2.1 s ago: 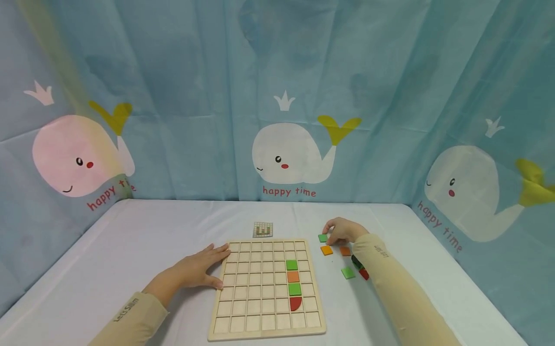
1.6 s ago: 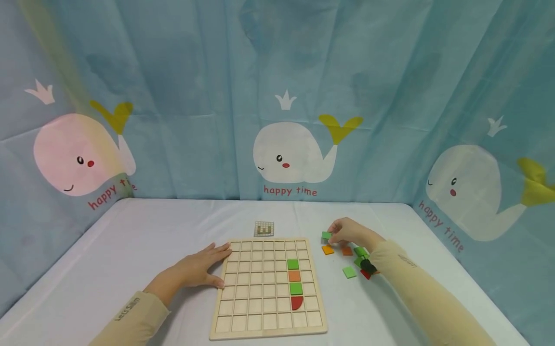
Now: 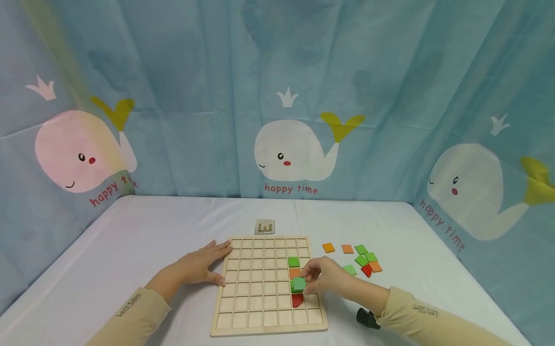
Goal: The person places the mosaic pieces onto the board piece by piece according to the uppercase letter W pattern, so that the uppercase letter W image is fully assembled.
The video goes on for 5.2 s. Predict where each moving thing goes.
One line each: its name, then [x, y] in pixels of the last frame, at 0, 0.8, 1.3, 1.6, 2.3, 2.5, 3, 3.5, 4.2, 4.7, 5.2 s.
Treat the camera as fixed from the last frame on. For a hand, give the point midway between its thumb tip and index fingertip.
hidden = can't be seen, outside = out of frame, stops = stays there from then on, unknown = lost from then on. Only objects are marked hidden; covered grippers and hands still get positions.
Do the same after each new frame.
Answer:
mint green square tile: [298, 284] [285, 300] stops
right hand: [298, 290] [282, 309] [280, 308] [281, 304] [314, 260] [320, 251] [324, 244] [324, 251] [324, 251] [323, 249] [320, 246]

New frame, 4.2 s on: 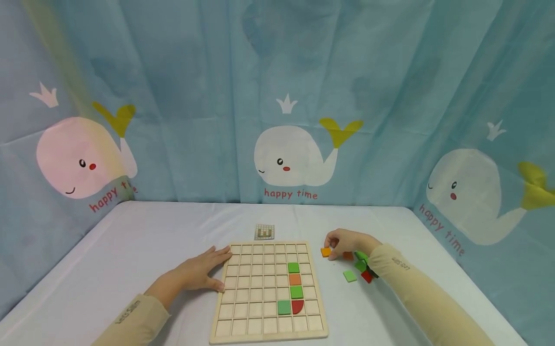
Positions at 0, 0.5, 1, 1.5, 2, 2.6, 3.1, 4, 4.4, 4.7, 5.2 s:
bright orange square tile: [326, 252] [326, 248] [325, 245] [307, 254] [293, 265] [275, 273] [269, 277] stops
right hand: [323, 256] [323, 254] [320, 251] [304, 262] [288, 272] [270, 280] [265, 286] [284, 265] [319, 251] [340, 243] [356, 250]

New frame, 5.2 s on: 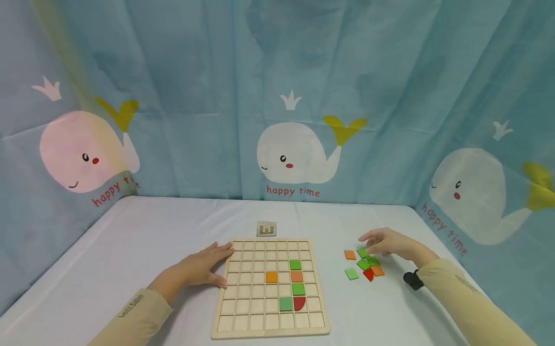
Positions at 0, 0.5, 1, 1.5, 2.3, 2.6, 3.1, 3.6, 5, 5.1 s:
green square tile: [362, 253] [361, 252] [361, 251] [359, 247] [362, 245] [358, 241] [334, 249] [313, 258] [272, 289] [271, 289]
right hand: [358, 248] [360, 256] [360, 254] [358, 253] [360, 251] [354, 249] [330, 253] [310, 264] [267, 297] [267, 297]

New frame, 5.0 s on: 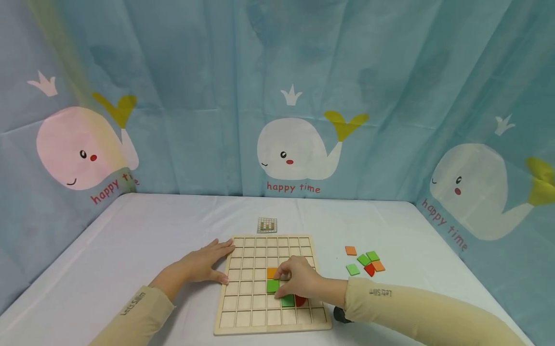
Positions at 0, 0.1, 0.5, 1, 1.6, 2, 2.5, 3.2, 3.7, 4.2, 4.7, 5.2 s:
salmon orange square tile: [350, 250] [350, 250] [350, 250] [350, 250] [350, 250] [351, 251] [350, 250] [343, 241] [327, 248] [310, 263] [295, 283] [281, 293]
right hand: [269, 294] [269, 293] [272, 290] [314, 256] [345, 254] [347, 257] [347, 256] [339, 245] [322, 250] [305, 268] [290, 288] [273, 299]

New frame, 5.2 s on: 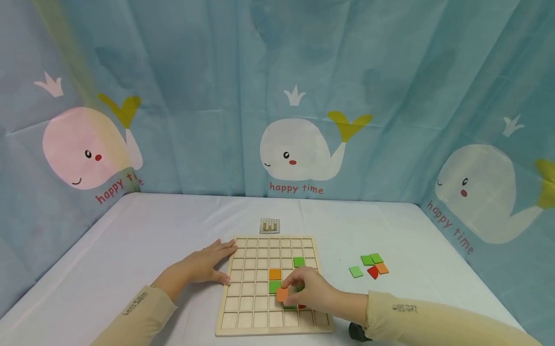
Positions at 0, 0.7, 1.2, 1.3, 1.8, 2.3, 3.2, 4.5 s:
salmon orange square tile: [283, 294] [275, 301] stops
light green square tile: [356, 271] [356, 271] [356, 271] [356, 271] [356, 271] [356, 271] [356, 272] [315, 258]
right hand: [275, 301] [269, 311] [288, 291] [296, 284] [336, 259] [353, 258] [353, 277] [311, 259]

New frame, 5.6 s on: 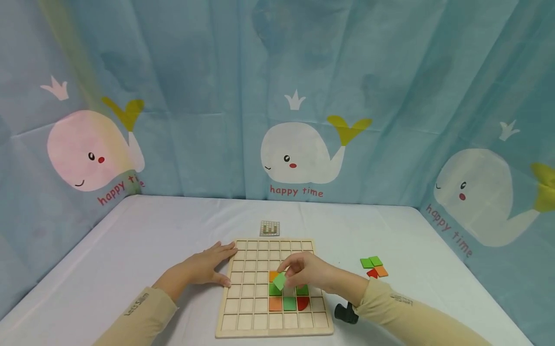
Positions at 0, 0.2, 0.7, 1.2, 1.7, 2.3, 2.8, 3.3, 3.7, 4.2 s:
light green square tile: [280, 281] [278, 285] [280, 281] [283, 283] [266, 298] [262, 304] stops
right hand: [275, 283] [273, 287] [276, 283] [278, 285] [260, 300] [253, 307] [265, 298] [313, 268] [344, 255] [366, 260]

